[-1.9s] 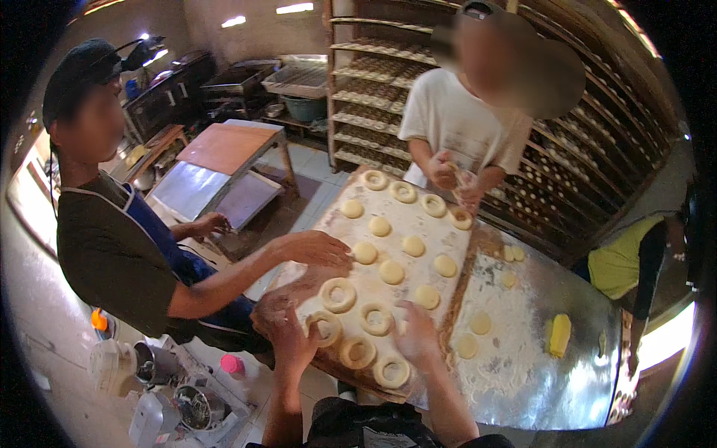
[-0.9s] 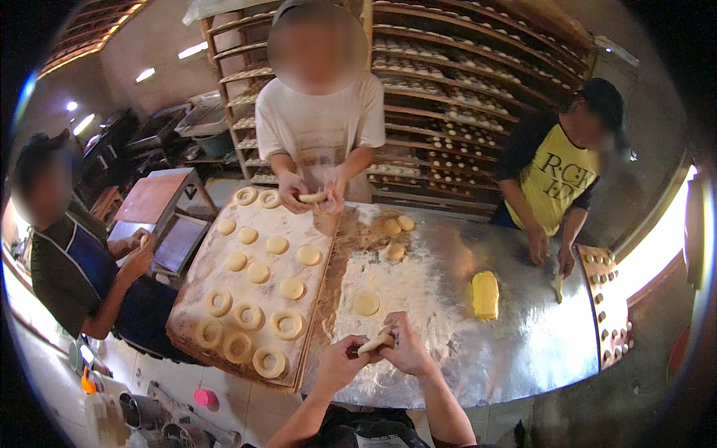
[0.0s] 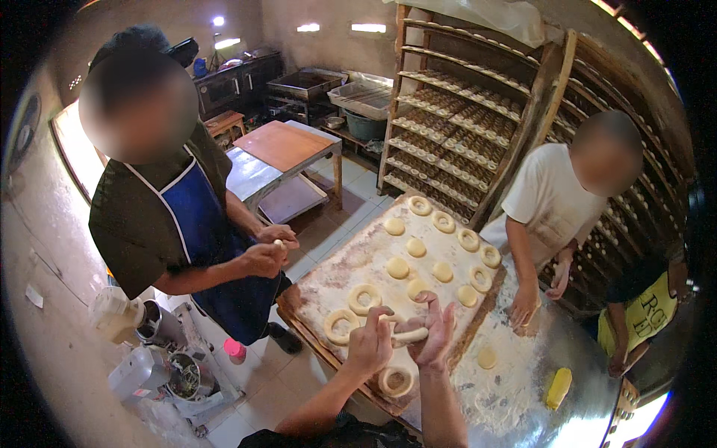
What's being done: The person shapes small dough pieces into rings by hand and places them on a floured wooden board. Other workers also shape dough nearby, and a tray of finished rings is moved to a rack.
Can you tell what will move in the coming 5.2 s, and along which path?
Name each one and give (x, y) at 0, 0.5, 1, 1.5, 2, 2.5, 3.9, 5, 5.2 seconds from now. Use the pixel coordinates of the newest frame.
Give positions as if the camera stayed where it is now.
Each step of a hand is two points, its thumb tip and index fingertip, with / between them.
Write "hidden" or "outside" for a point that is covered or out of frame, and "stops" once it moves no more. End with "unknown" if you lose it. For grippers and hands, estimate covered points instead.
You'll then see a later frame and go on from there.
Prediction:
pale dough piece: (409, 335) (353, 278) (344, 255) (338, 272) stops
pale dough piece: hidden hidden hidden hidden hidden hidden (527, 381) (496, 359) (491, 336)
left hand: (388, 320)/(390, 314) (339, 268)/(341, 267) (340, 253)/(329, 247) (339, 286)/(326, 261) (354, 308)/(352, 287) (359, 286)/(362, 268) (515, 386)/(513, 377) (487, 340)/(484, 338) (481, 328)/(478, 325)
right hand: (423, 315)/(398, 302) (354, 262)/(348, 251) (346, 246)/(367, 239) (354, 287)/(365, 264) (370, 319)/(376, 308) (375, 296)/(391, 277) (513, 386)/(524, 371) (497, 352)/(491, 329) (493, 339)/(488, 317)

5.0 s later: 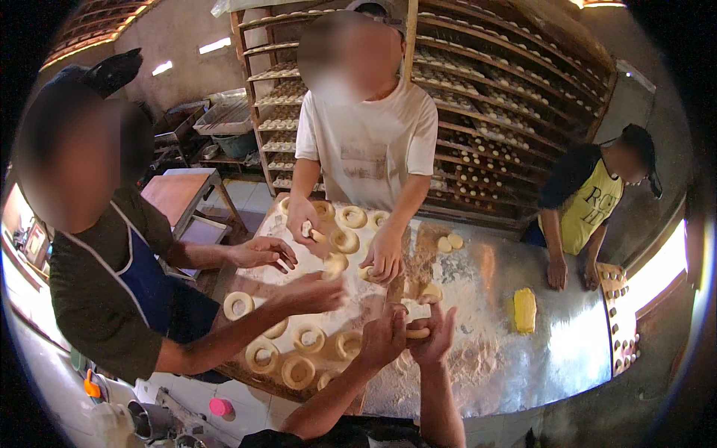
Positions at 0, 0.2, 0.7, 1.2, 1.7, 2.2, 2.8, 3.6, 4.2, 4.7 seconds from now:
pale dough piece: (416, 333) (400, 312) (381, 307) (360, 307) stops
pale dough piece: hidden hidden (433, 343) (433, 343) (439, 344) (455, 344) (471, 354) (450, 367) (377, 316) (325, 304)
left hand: (403, 314)/(402, 311) (392, 304)/(390, 301) (378, 284)/(374, 274) (348, 305)/(345, 279) (385, 312)/(376, 296) (449, 346)/(442, 343) (461, 357)/(466, 340) (438, 353)/(433, 349) (362, 308)/(358, 304) (323, 279)/(306, 263)
right hand: (419, 322)/(404, 299) (409, 310)/(395, 290) (387, 280)/(379, 276) (367, 306)/(386, 276) (433, 343)/(442, 336) (453, 348)/(460, 331) (467, 356)/(463, 335) (475, 345)/(449, 324) (388, 295)/(368, 287) (340, 278)/(359, 245)

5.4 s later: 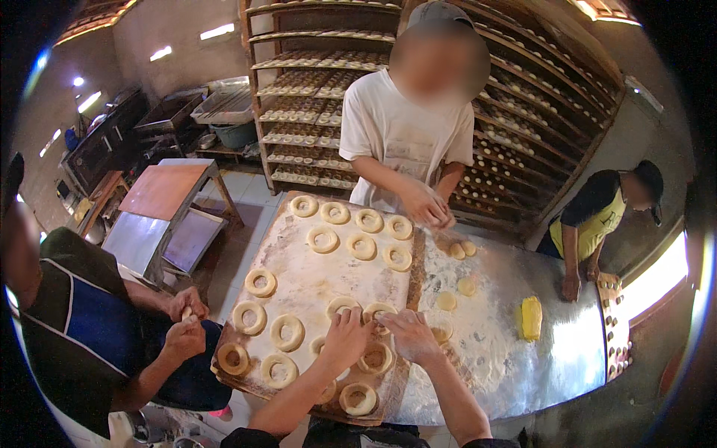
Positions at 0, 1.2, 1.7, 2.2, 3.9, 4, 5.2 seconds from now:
pale dough piece: (441, 332) (440, 332) (479, 351) (480, 358) (390, 292) stops
pale dough piece: (467, 287) (467, 287) (467, 287) (467, 287) (467, 287) (467, 287) (476, 323)
left hand: (363, 334)/(373, 320) (433, 341)/(427, 339) (473, 356)/(474, 343) (472, 356)/(469, 340) (380, 274)/(372, 257) (377, 281)/(372, 262) (485, 331)/(481, 322)
right hand: (397, 337)/(387, 322) (442, 338)/(450, 323) (475, 347)/(490, 318) (490, 348)/(480, 335) (397, 280)/(418, 262) (391, 286)/(412, 264) (483, 317)/(497, 298)

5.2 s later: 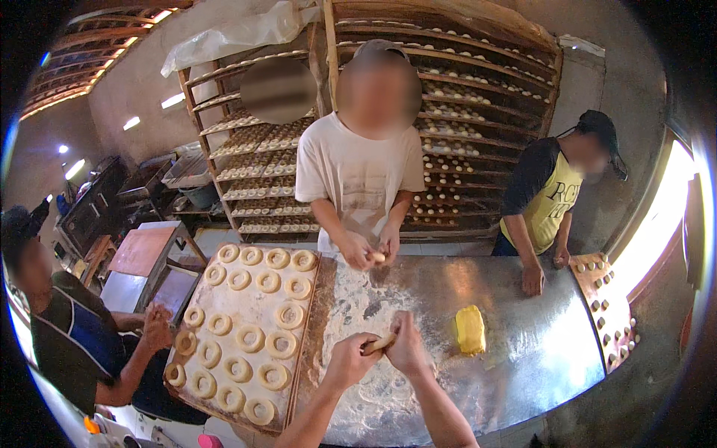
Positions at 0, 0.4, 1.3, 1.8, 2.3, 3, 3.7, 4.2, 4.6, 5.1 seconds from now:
pale dough piece: (380, 343) (393, 356) (321, 338) (285, 313) (259, 308) stops
left hand: (381, 351)/(378, 342) (386, 361)/(386, 337) (319, 336)/(320, 335) (265, 299)/(270, 301) (265, 281)/(255, 276) (247, 308)/(232, 291) (258, 430)/(256, 422) outside outside outside
right hand: (388, 336)/(397, 315) (418, 348)/(399, 331) (329, 334)/(321, 321) (300, 288)/(289, 283) (279, 281)/(302, 267) (283, 317)/(296, 297) (371, 415)/(368, 411) outside/(403, 447) outside outside

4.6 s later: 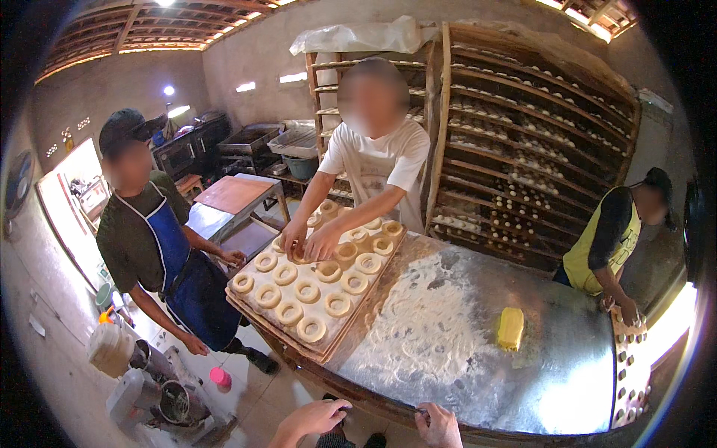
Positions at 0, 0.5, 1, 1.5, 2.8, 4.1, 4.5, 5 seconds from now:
pale dough piece: hidden hidden hidden hidden hidden (314, 332) (389, 326) (432, 321)
left hand: (345, 415)/(348, 405) (344, 419)/(346, 412) (327, 426)/(328, 421) (315, 436)/(320, 433) outside/(307, 445) (316, 342)/(309, 338) (389, 333)/(395, 324) (426, 327)/(423, 327)
right hand: (421, 413)/(423, 406) (417, 419)/(417, 410) (421, 423)/(423, 414) (432, 427)/(435, 419) (430, 429)/(433, 421) (317, 320)/(326, 311) (432, 327)/(439, 318) (435, 331)/(445, 324)

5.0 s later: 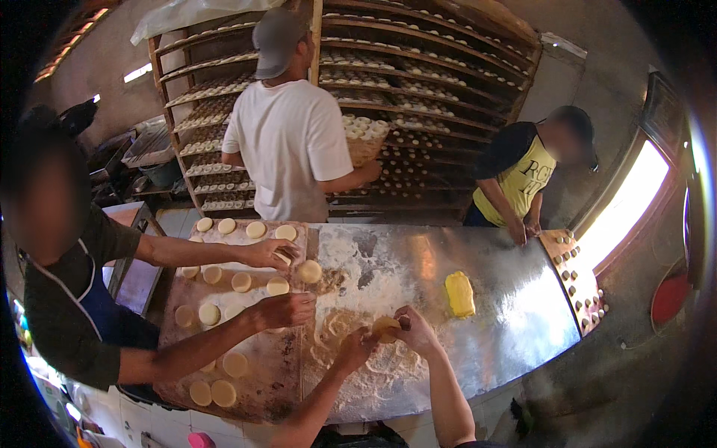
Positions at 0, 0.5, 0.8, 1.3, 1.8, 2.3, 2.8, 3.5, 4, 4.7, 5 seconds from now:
pale dough piece: (385, 328) (401, 334) (404, 354) (363, 378) (328, 390) (298, 398) (272, 403) stops
pale dough piece: (375, 334) (361, 341) (351, 346) (351, 346) (351, 346) (351, 346) (351, 346) (363, 355) (376, 353) (363, 371) (322, 361)
left hand: (380, 335)/(373, 331) (391, 342)/(388, 329) (390, 355)/(380, 336) (356, 368)/(353, 364) (297, 378)/(297, 373) (270, 376)/(271, 370) (274, 407)/(250, 382) (354, 364)/(345, 359) (366, 356)/(358, 336) (342, 360)/(339, 357) (313, 358)/(311, 357)
right hand: (389, 332)/(396, 320) (394, 330)/(400, 304) (410, 337)/(392, 326) (362, 371)/(348, 343) (305, 381)/(302, 356) (282, 373)/(276, 359) (282, 397)/(287, 364) (364, 362)/(372, 336) (391, 353)/(374, 333) (360, 350)/(344, 339) (320, 351)/(312, 339)

